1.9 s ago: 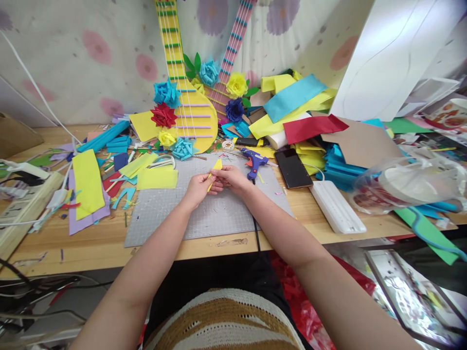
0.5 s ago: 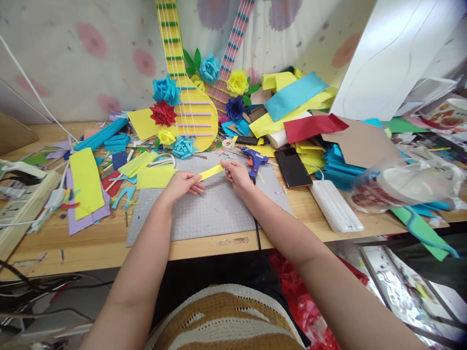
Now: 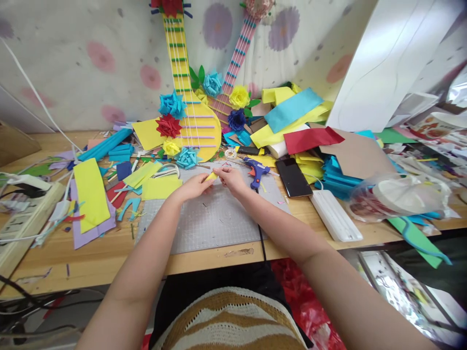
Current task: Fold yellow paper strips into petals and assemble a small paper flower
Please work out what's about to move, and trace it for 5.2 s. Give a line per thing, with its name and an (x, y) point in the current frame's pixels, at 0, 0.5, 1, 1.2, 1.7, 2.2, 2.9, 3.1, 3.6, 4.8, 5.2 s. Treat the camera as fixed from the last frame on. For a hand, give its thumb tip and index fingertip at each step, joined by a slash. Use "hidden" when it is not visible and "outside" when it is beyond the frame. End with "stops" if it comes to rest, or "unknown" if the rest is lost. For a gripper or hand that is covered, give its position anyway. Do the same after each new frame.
folded yellow paper strip: (212, 177) (203, 176) (188, 164) (194, 164) (227, 159) (208, 164) (213, 166) (227, 162) (169, 182) (198, 172) (200, 176)
small roll of white tape: (231, 154) (231, 154) (227, 154) (226, 153) (242, 160) (237, 165) (232, 166) (237, 169) (231, 168) (215, 187) (217, 184)
left hand: (217, 180)/(216, 184) (206, 182)/(203, 189) (191, 168)/(194, 176) (196, 170)/(200, 176) (225, 164)/(227, 170) (206, 171)/(209, 178) (214, 166)/(218, 174) (230, 166)/(235, 172) (171, 185)/(174, 192) (199, 174)/(203, 178) (201, 181)/(198, 177)
right hand: (212, 169)/(216, 175) (206, 169)/(209, 176) (226, 156)/(229, 155) (227, 155)/(228, 155) (243, 160)/(242, 164) (236, 166)/(235, 168) (234, 163)/(234, 167) (239, 165)/(238, 169) (231, 166)/(231, 170) (216, 190)/(216, 187) (217, 189)/(218, 186)

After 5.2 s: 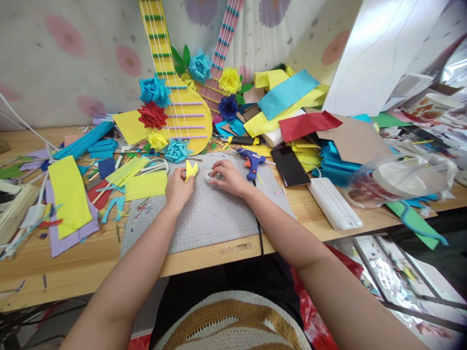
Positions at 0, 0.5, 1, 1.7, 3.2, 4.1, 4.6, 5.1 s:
left hand: (193, 176)/(189, 172) (207, 177)/(208, 178) (200, 172)/(199, 174) (208, 182)/(203, 182) (195, 166)/(198, 176) (207, 178)/(205, 178) (210, 181)/(204, 178) (208, 185)/(202, 178)
right hand: (209, 183)/(211, 180) (206, 178)/(210, 181) (211, 177)/(208, 175) (209, 183)/(206, 183) (211, 175)/(211, 175) (212, 172)/(211, 175) (209, 175)/(208, 175) (214, 174)/(213, 176)

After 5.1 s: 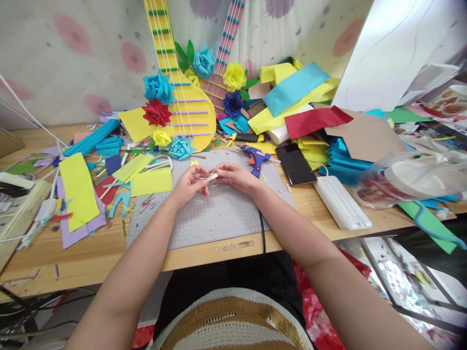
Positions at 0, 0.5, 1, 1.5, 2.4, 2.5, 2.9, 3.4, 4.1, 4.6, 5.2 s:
left hand: (211, 182)/(205, 175) (212, 182)/(202, 177) (211, 178)/(200, 176) (200, 166)/(201, 167) (209, 177)/(209, 177) (209, 177)/(208, 178) (209, 180)/(209, 177) (207, 180)/(207, 181) (204, 183)/(204, 183) (198, 180)/(198, 177) (195, 177)/(189, 176)
right hand: (217, 172)/(216, 173) (215, 173)/(215, 175) (215, 173)/(216, 176) (211, 172)/(217, 175) (207, 180)/(215, 181) (207, 180)/(215, 182) (207, 181)/(214, 181) (207, 184)/(214, 183) (215, 181)/(214, 176) (212, 181)/(211, 181) (211, 186)/(209, 182)

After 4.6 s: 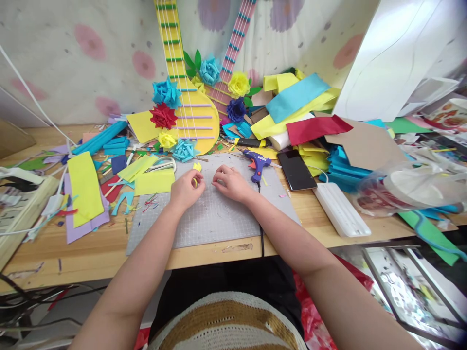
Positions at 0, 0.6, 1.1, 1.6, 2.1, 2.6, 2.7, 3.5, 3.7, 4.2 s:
folded yellow paper strip: (197, 168) (197, 173) (199, 167) (210, 177) (211, 175) (213, 173) (213, 173) (215, 172) (214, 172) (208, 165)
left hand: (201, 181)/(200, 179) (198, 178)/(192, 177) (197, 172)/(196, 167) (209, 182)/(211, 175) (209, 181)/(211, 172) (208, 181)/(212, 175) (208, 181)/(212, 174) (210, 176)/(211, 184) (208, 175)/(211, 178) (208, 167)/(208, 170)
right hand: (214, 183)/(213, 183) (212, 188)/(211, 184) (210, 187)/(210, 174) (217, 173)/(220, 171) (216, 170)/(220, 172) (217, 169)/(220, 169) (217, 169)/(221, 168) (217, 165)/(223, 169) (216, 165)/(222, 169) (211, 157)/(216, 161)

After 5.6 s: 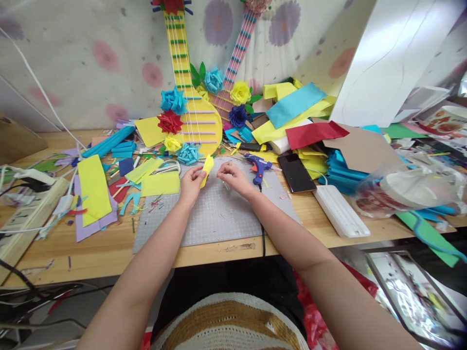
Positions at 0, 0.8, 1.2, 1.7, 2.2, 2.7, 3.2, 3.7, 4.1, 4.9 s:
folded yellow paper strip: (207, 169) (212, 172) (211, 172) (205, 166) (207, 175) (212, 172) (218, 173) stops
small roll of white tape: (227, 184) hidden hidden hidden (221, 181) (228, 179) (230, 171) (232, 169) (235, 168) (232, 171)
left hand: (207, 171)/(203, 167) (214, 174)/(210, 176) (212, 174)/(208, 175) (206, 166)/(203, 166) (210, 172)/(205, 174) (212, 176)/(209, 177) (212, 181)/(216, 181) (212, 181)/(214, 181) (209, 179)/(210, 179) (211, 182)/(213, 183)
right hand: (219, 174)/(219, 177) (217, 175)/(218, 178) (215, 177)/(217, 180) (218, 173)/(217, 175) (216, 172)/(218, 174) (225, 168)/(227, 172) (217, 172)/(229, 168) (220, 169)/(232, 167) (223, 166)/(234, 165) (220, 172)/(231, 170)

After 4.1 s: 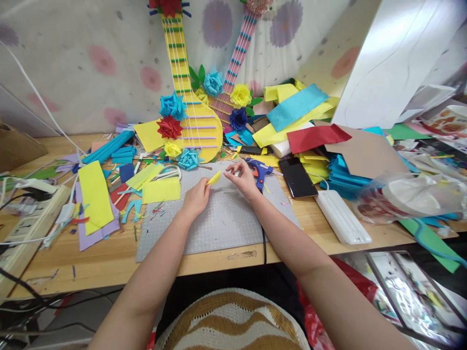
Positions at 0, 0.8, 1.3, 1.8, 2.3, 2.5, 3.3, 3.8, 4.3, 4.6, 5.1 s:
left hand: (210, 185)/(211, 185) (212, 189)/(214, 189) (212, 187)/(213, 189) (213, 182)/(213, 185) (213, 179)/(210, 179) (215, 180)/(213, 180) (215, 179)/(213, 179) (216, 180)/(214, 180) (218, 184)/(218, 183) (218, 185)/(218, 185) (222, 189)/(222, 188)
right hand: (224, 173)/(235, 171) (222, 179)/(232, 177) (223, 178)/(233, 176) (231, 167)/(234, 171) (212, 185)/(214, 187) (212, 184)/(212, 186) (214, 183)/(215, 185) (216, 188)/(218, 174) (217, 188)/(225, 177) stops

